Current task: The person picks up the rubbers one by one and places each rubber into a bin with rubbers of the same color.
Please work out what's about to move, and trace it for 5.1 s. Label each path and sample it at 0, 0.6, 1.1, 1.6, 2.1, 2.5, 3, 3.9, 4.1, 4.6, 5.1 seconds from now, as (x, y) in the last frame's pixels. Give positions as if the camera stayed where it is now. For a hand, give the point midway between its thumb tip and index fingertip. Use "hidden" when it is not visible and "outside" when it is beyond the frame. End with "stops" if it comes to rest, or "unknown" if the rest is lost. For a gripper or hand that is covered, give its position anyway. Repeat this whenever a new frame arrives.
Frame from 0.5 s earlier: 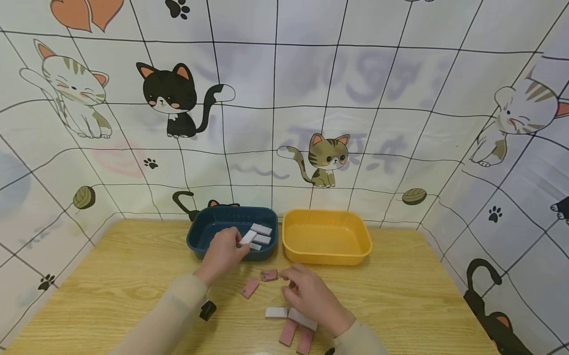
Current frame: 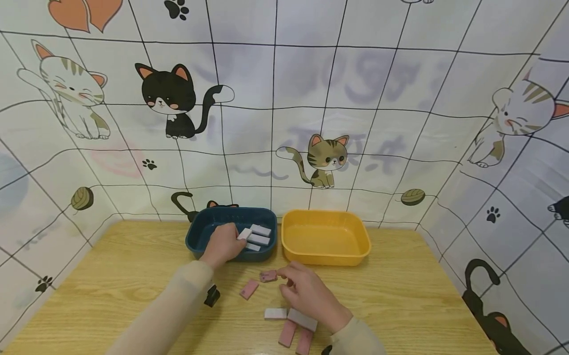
left hand: (243, 242) (242, 243) (241, 243) (242, 244) (250, 239) (257, 245) (262, 263) (277, 293) (275, 301) (272, 315) (272, 316)
right hand: (281, 281) (281, 280) (283, 280) (289, 275) (292, 277) (294, 281) (295, 283) (296, 285) (295, 287) (294, 294) (294, 301)

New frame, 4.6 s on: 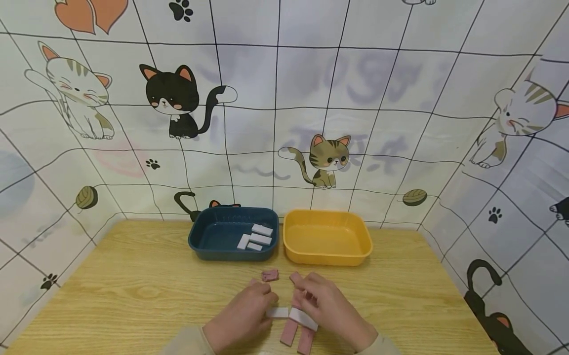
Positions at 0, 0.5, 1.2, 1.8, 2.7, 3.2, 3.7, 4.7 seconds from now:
white rubber eraser: (277, 313) (277, 313) (278, 312) (274, 308) (265, 295) (260, 286) (254, 273) (248, 251)
left hand: (274, 314) (273, 315) (275, 316) (270, 311) (264, 301) (259, 292) (256, 281) (246, 257)
right hand: (296, 293) (296, 300) (295, 304) (295, 305) (294, 302) (295, 298) (293, 293) (285, 282)

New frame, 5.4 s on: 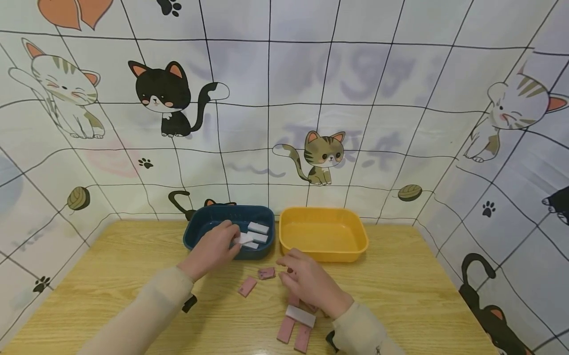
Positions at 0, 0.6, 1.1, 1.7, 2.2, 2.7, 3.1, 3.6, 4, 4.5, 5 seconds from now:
white rubber eraser: (244, 238) (243, 230) (242, 226) (243, 225) (245, 223) (245, 224) hidden hidden hidden (241, 227) (241, 227)
left hand: (242, 244) (241, 232) (239, 228) (240, 222) (241, 224) (242, 223) (247, 220) (259, 225) (266, 237) (281, 263) (286, 286)
right hand: (281, 269) (282, 267) (284, 268) (281, 269) (283, 270) (281, 270) (284, 267) (290, 263) (298, 263) (306, 268) (310, 273)

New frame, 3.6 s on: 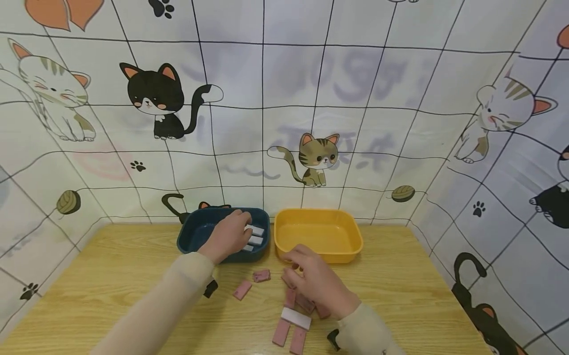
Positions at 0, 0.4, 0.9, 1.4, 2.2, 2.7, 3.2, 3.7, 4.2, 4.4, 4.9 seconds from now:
left hand: (254, 228) (261, 239) (277, 265) (281, 288) (289, 313) (290, 314) (290, 314) (290, 313) (289, 316) stops
right hand: (286, 265) (294, 265) (301, 270) (305, 275) (306, 288) (302, 296) (303, 298) (304, 305) stops

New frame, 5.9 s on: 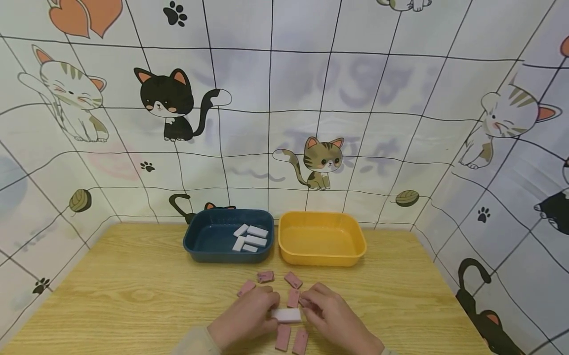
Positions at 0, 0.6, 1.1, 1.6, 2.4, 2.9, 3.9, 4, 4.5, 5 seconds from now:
long white rubber eraser: (286, 316) (278, 305) (270, 294) (261, 281) (246, 262) (239, 255) (231, 242) (231, 242) (229, 238) (229, 237)
left hand: (279, 319) (271, 311) (263, 301) (254, 291) (239, 272) (234, 265) (225, 252) (225, 251) (225, 246) (226, 244)
right hand: (305, 306) (301, 305) (297, 301) (290, 293) (286, 289) (281, 281) (276, 274) stops

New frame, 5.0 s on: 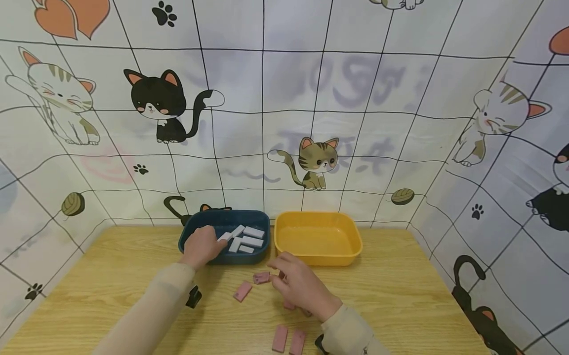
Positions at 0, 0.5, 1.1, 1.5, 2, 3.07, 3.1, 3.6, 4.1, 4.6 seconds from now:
left hand: (221, 246) (223, 248) (223, 246) (222, 248) (221, 247) (229, 250) (229, 250) (231, 254) (233, 264) (231, 273)
right hand: (271, 271) (272, 271) (265, 272) (265, 272) (266, 271) (274, 277) (274, 277) (275, 278) (269, 281) (260, 283)

